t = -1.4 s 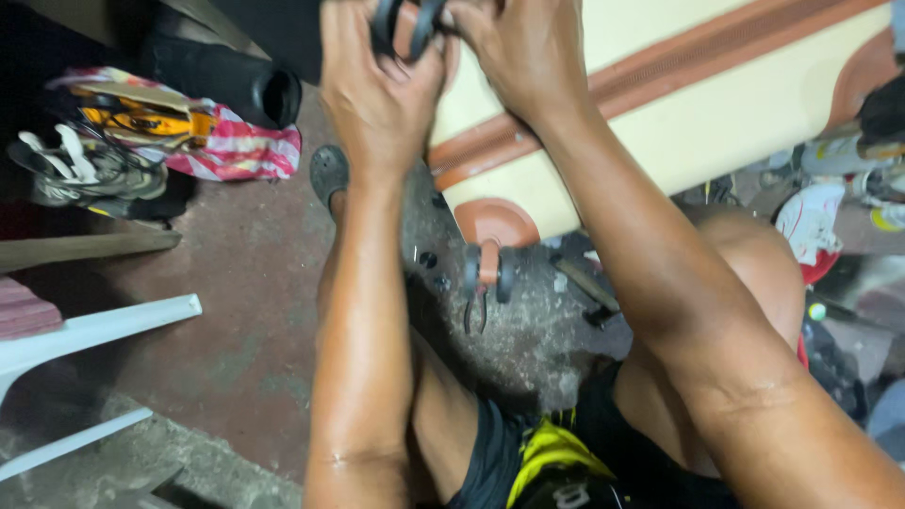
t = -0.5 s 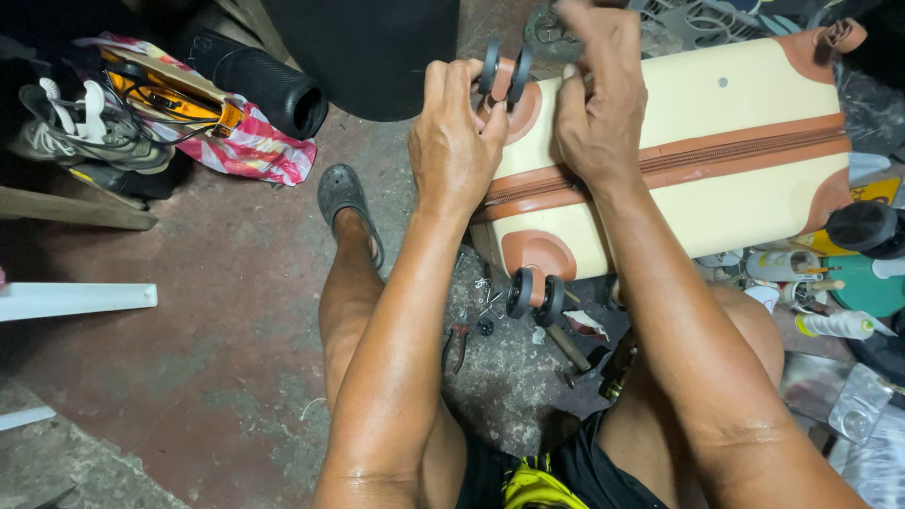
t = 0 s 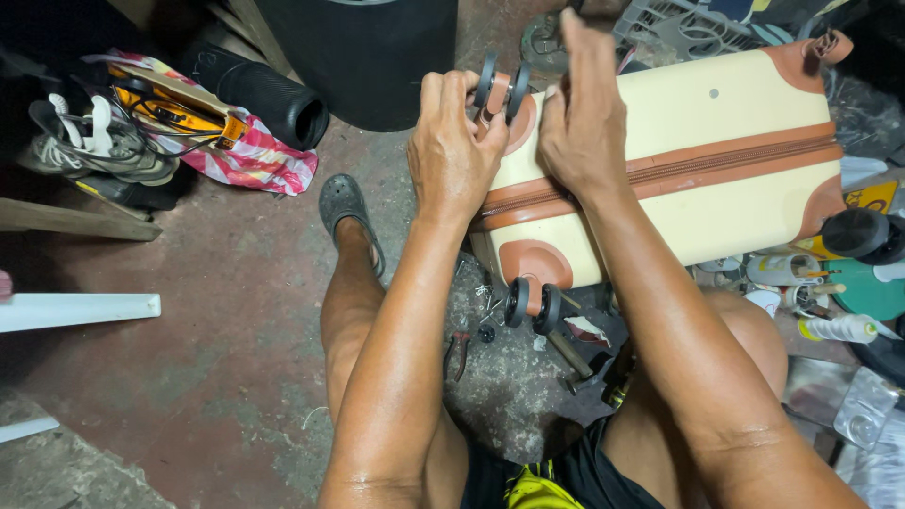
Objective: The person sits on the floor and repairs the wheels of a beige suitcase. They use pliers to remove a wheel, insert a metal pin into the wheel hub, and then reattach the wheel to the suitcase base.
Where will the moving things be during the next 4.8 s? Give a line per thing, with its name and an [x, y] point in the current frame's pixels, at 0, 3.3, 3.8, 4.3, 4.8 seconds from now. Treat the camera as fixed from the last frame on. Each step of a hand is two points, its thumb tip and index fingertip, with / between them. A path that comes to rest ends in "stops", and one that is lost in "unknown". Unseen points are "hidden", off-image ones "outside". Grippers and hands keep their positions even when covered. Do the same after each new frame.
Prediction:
black double caster wheel: [499, 89] hidden hidden [516, 81] [509, 79]
right hand: [565, 93]/[552, 23] [479, 332]/[481, 326] [480, 371]/[483, 368] [469, 331]/[472, 327] [605, 410]/[603, 405]

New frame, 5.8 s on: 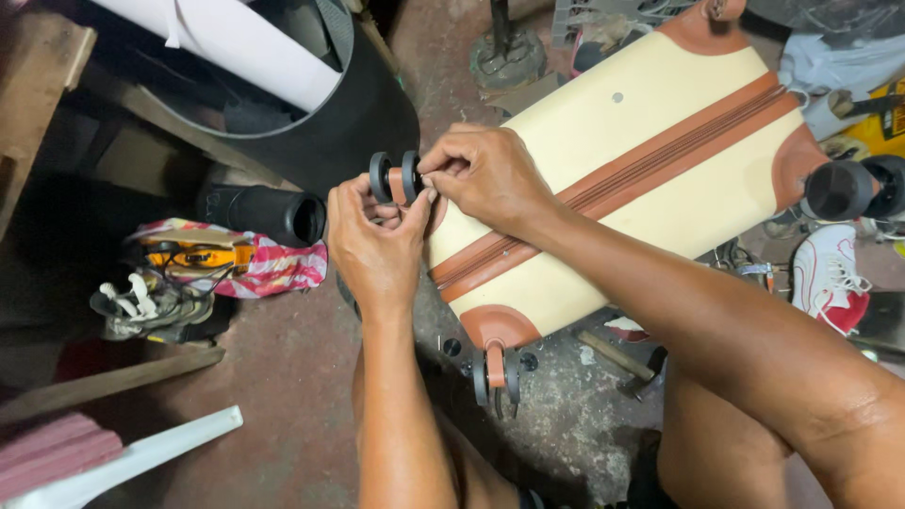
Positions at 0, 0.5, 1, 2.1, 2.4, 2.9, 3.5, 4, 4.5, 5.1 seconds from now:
left hand: [430, 191]/[382, 182] [430, 189]/[382, 179] [429, 193]/[381, 183] [417, 187]/[364, 187] [412, 190]/[363, 189] [409, 192]/[360, 192] [419, 189]/[376, 179] stops
right hand: [432, 175]/[429, 167] [423, 170]/[432, 159] [428, 174]/[420, 146] [416, 173]/[411, 143] [420, 170]/[414, 146] [414, 175]/[411, 151] [420, 170]/[420, 147] [417, 171]/[418, 158] stops

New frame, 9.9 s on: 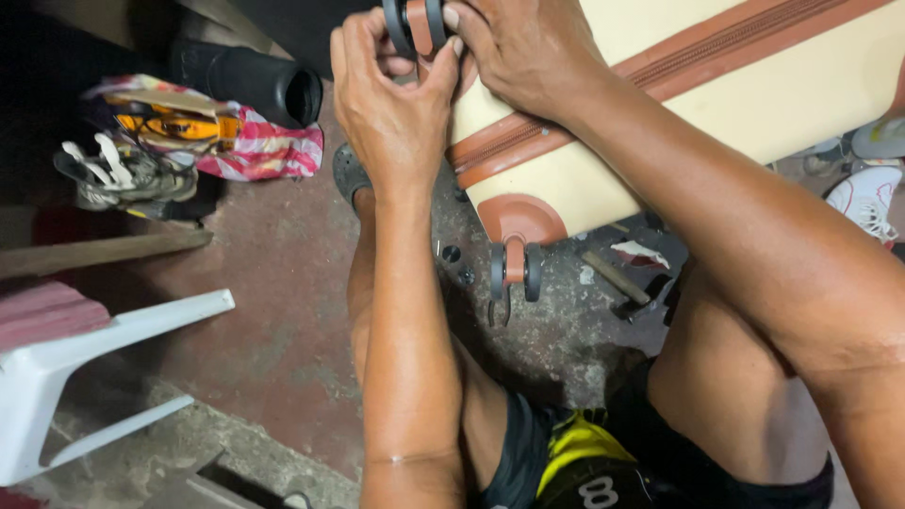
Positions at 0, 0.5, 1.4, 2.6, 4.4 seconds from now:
left hand: [454, 37]/[395, 18] [454, 42]/[402, 26] [456, 54]/[407, 28] [454, 47]/[406, 38] [453, 46]/[393, 13]
right hand: [459, 17]/[463, 12] [459, 23]/[472, 11] [459, 38]/[468, 18] [464, 34]/[471, 22] [469, 29]/[477, 22]

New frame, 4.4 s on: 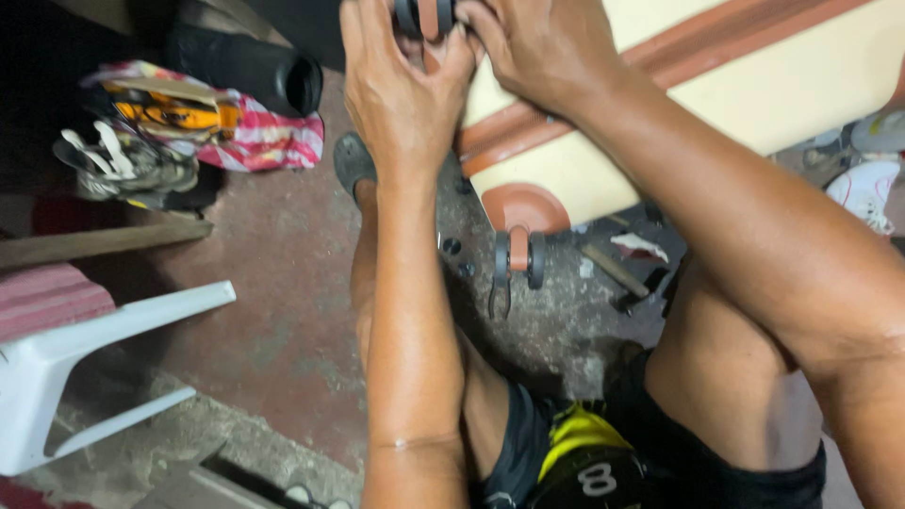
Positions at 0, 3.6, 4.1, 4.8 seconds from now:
left hand: [459, 29]/outside [450, 47]/[397, 5] unknown
right hand: [474, 13]/[482, 7] outside [594, 303]/[585, 283] [552, 280]/[561, 278]

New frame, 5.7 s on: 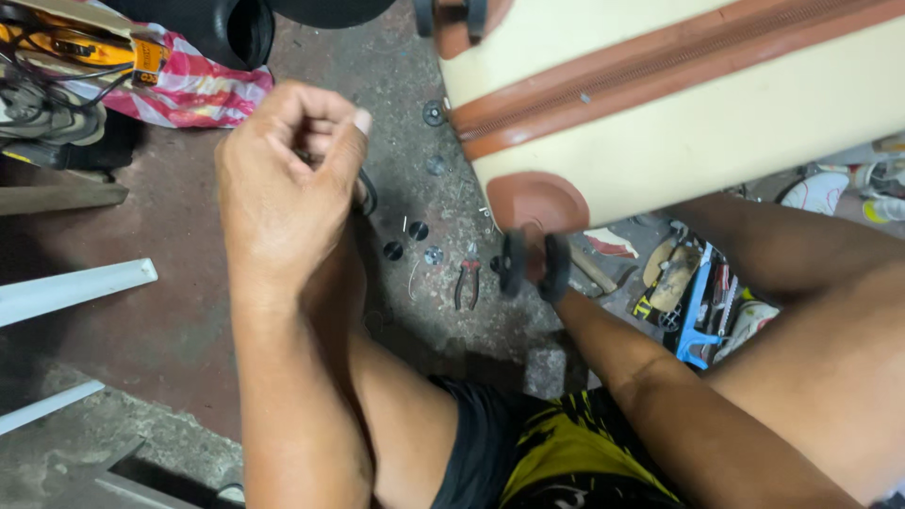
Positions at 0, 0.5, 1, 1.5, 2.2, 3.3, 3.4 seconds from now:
beige suitcase with brown trim: [665, 85] [522, 134] [547, 172] [604, 170] [552, 111] [554, 86] [549, 88]
black double caster wheel: [533, 263] [485, 274] [482, 284] [489, 260] [487, 263] [507, 265] [518, 263]
small black hub cap: [498, 264] [498, 264] [498, 264] [495, 268] [490, 276] [618, 279] hidden
left hand: [361, 128]/[342, 121] [507, 306]/[490, 242] [498, 311]/[477, 267] [499, 284]/[482, 230] [515, 303]/[477, 244] [532, 293]/[507, 244] [533, 294]/[508, 243]
right hand: [519, 246]/[520, 247] [522, 244]/[519, 246] [507, 261]/[512, 263] [462, 255]/[463, 242] [481, 290]/[485, 266] [578, 260]/[595, 250] [573, 279]/[587, 264]

